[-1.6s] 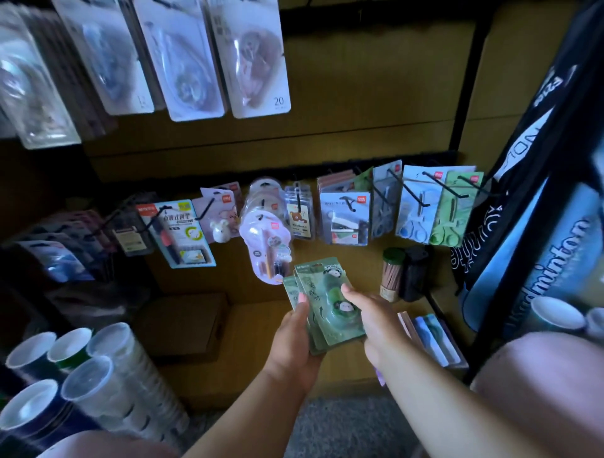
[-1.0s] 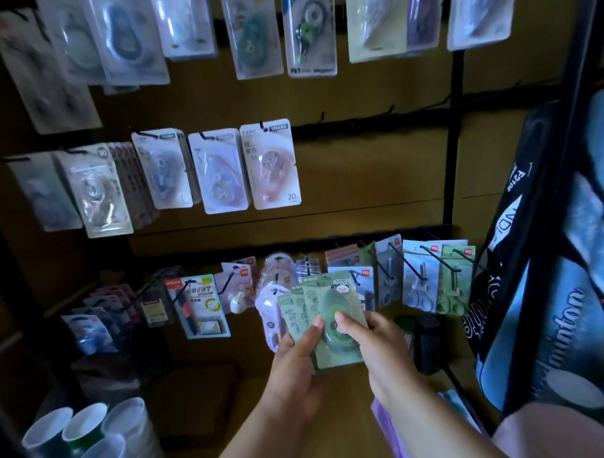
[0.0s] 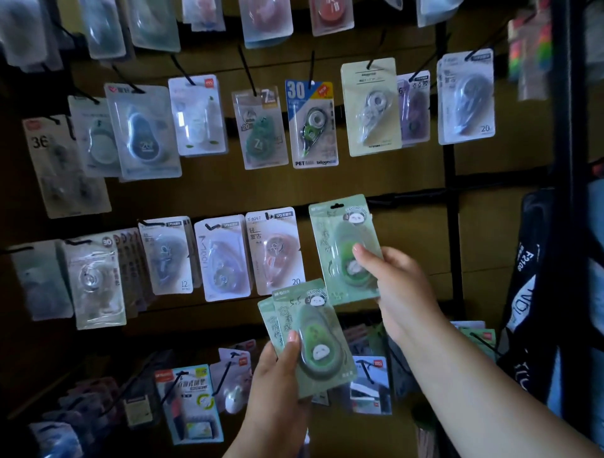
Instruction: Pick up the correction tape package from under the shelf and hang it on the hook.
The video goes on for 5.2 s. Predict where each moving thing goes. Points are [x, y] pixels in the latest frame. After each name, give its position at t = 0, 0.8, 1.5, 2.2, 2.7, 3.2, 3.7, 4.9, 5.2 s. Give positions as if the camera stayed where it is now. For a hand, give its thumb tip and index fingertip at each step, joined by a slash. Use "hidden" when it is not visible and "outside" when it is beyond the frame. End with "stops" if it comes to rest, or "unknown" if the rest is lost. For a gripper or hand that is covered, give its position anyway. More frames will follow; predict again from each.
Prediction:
green correction tape package: [347, 248] [327, 242] [314, 248] [314, 248] [314, 248] hidden hidden hidden hidden
green correction tape package: [314, 338] [314, 340] [311, 337] [322, 332] [341, 243] [329, 243] [327, 240] hidden hidden
green panda correction tape package: [272, 322] [273, 327] [268, 323] [275, 324] [293, 341] [299, 345] [295, 346] [334, 245] [333, 245]
left hand: [298, 332]/[307, 324] [299, 336]/[307, 327] [296, 331]/[306, 321] [282, 337]/[301, 325] [272, 340]/[290, 330] [275, 345]/[292, 333] [274, 344]/[292, 336] [284, 333]/[300, 327] [288, 351]/[297, 344]
right hand: [351, 246]/[355, 261] [330, 238]/[333, 247] [317, 304]/[324, 330] [322, 328]/[326, 333] [348, 234]/[353, 245] [332, 233]/[338, 246] [332, 241]/[340, 257] [331, 254]/[355, 213] [330, 250]/[350, 215]

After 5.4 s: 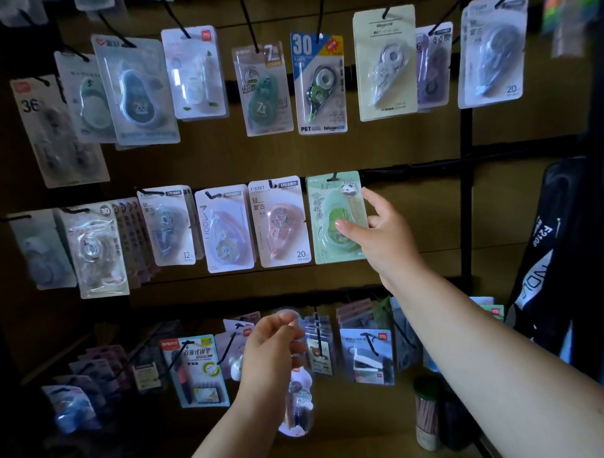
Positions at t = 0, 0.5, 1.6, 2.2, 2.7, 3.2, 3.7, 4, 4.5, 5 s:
left hand: [292, 327]/[302, 321] [295, 332]/[300, 321] outside outside outside outside outside outside outside outside
right hand: [335, 221]/[357, 187] [330, 222]/[352, 189] [355, 440]/[362, 456] outside outside outside outside outside outside outside

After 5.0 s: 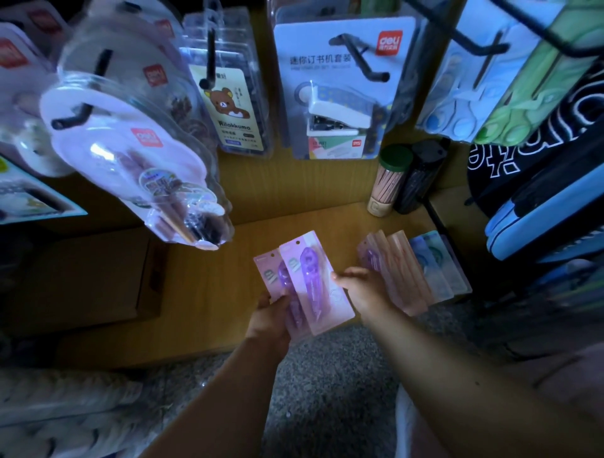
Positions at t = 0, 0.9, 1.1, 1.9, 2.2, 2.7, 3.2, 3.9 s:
purple correction tape package: [281, 295] [283, 287] [277, 286] [269, 272] [275, 260] [282, 240] [269, 167] hidden
purple correction tape package: [316, 282] [317, 290] [312, 295] [287, 323] [300, 385] hidden hidden hidden
purple correction tape package: [372, 257] [374, 275] [365, 267] [330, 290] [344, 300] [388, 327] [519, 321] hidden
left hand: [294, 293]/[291, 291] [308, 292]/[306, 289] [304, 292]/[301, 289] [304, 287]/[299, 282] [329, 293]/[315, 278] [363, 315]/[347, 283] [430, 291]/[390, 213] unknown
right hand: [330, 276]/[335, 281] [390, 270]/[398, 276] [381, 264]/[383, 269] [348, 280]/[353, 288] [357, 264]/[367, 290] [369, 296]/[377, 284] [457, 239]/[470, 247] unknown

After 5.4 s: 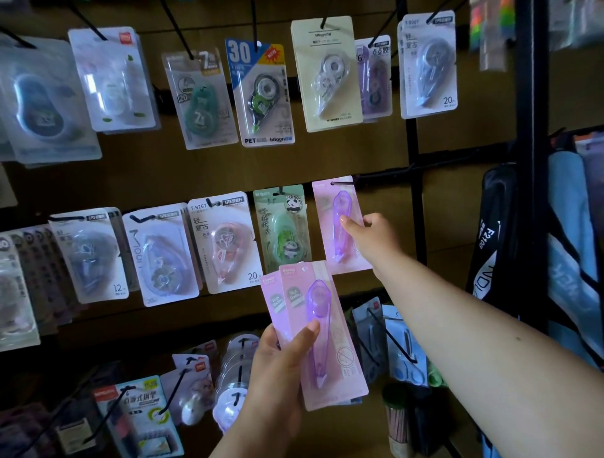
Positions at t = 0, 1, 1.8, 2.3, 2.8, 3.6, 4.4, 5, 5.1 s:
purple correction tape package: [277, 307] [312, 327] [319, 332] [317, 332] [324, 319] [376, 233] [355, 233] [346, 227] [343, 227]
purple correction tape package: [323, 334] [382, 261] [363, 237] [347, 227] [343, 235] [343, 235] [343, 235] hidden hidden
purple correction tape package: [343, 225] [328, 223] [328, 223] hidden hidden hidden hidden hidden hidden
left hand: [318, 328]/[314, 312] [310, 317]/[314, 308] [315, 321]/[321, 315] [312, 318]/[320, 313] [314, 303]/[328, 295] [303, 293]/[320, 304] [296, 304]/[314, 315] [292, 311]/[311, 322] [292, 314]/[310, 325]
right hand: [343, 212]/[355, 218] [368, 236]/[374, 251] [355, 213]/[366, 238] [342, 215]/[356, 233] [320, 291]/[331, 310] [376, 218]/[375, 225] [356, 216]/[360, 234] [351, 225]/[360, 248] [352, 231]/[362, 251]

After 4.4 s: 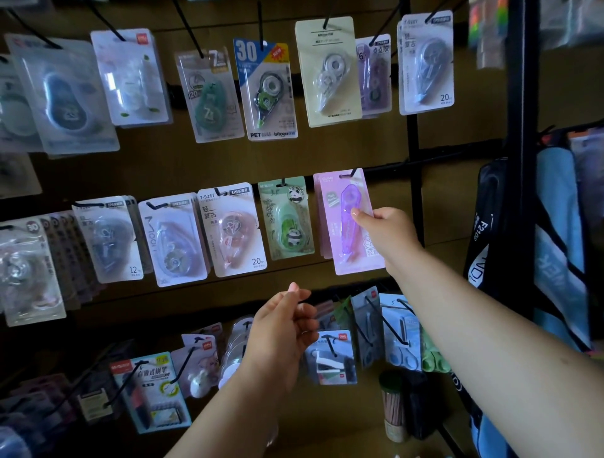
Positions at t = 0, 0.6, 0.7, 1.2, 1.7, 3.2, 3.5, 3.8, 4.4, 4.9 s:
left hand: [295, 285]/[311, 296] [292, 292]/[309, 302] [292, 295]/[308, 305] [300, 332]/[306, 346] [340, 424]/[339, 449] outside outside outside outside outside
right hand: [353, 206]/[357, 223] [349, 216]/[358, 237] [350, 221]/[360, 240] [348, 274]/[354, 286] [366, 392]/[378, 408] outside outside outside outside outside

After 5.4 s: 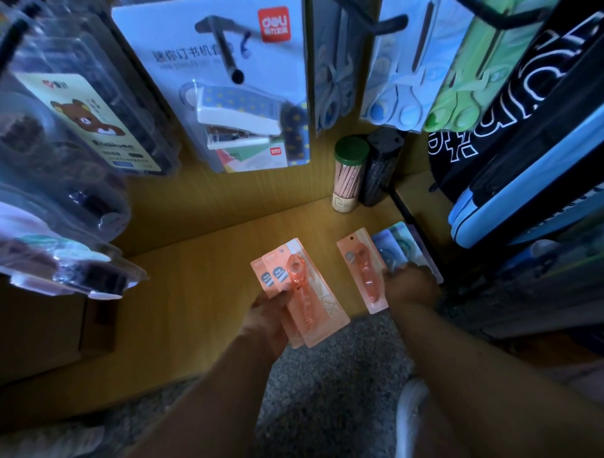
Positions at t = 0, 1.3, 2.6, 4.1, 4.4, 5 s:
orange correction tape package: [270, 287] [265, 295] [257, 335] hidden hidden hidden
orange correction tape package: [306, 292] [303, 299] [293, 249] [330, 100] [318, 10] [336, 28]
orange correction tape package: [364, 270] [360, 265] [339, 242] outside hidden hidden
left hand: [293, 291]/[297, 284] [290, 303]/[295, 294] [352, 344]/[333, 300] unknown
right hand: [386, 268]/[403, 275] [385, 278]/[386, 287] [429, 351]/[423, 373] unknown

